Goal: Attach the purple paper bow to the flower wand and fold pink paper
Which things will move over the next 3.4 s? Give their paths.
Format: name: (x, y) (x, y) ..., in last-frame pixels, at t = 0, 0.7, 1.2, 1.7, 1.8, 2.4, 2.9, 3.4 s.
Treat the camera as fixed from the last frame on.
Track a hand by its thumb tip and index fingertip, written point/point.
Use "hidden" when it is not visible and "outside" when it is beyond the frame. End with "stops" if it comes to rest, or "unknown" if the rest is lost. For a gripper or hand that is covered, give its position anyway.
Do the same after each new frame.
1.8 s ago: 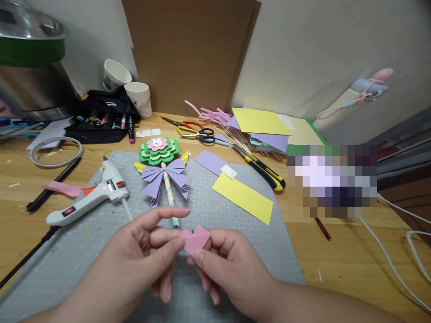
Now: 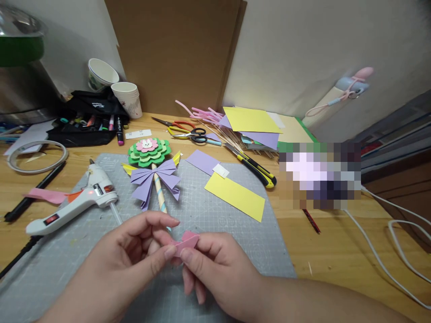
small folded pink paper: (185, 243) (189, 262) (181, 241) (184, 242) (183, 244) (176, 256) (174, 258) (183, 253)
left hand: (183, 243)/(176, 226) (185, 250)/(185, 238) (180, 244)/(162, 258) (183, 247)/(167, 257) (183, 247)/(169, 259) (193, 261)/(176, 273) (195, 267)/(182, 276) (186, 251)/(181, 269)
right hand: (178, 246)/(178, 273) (195, 256)/(214, 283) (192, 243)/(182, 278) (186, 245)/(187, 282) (185, 249)/(186, 285) (171, 271)/(179, 296) (182, 279)/(183, 300) (188, 272)/(189, 293)

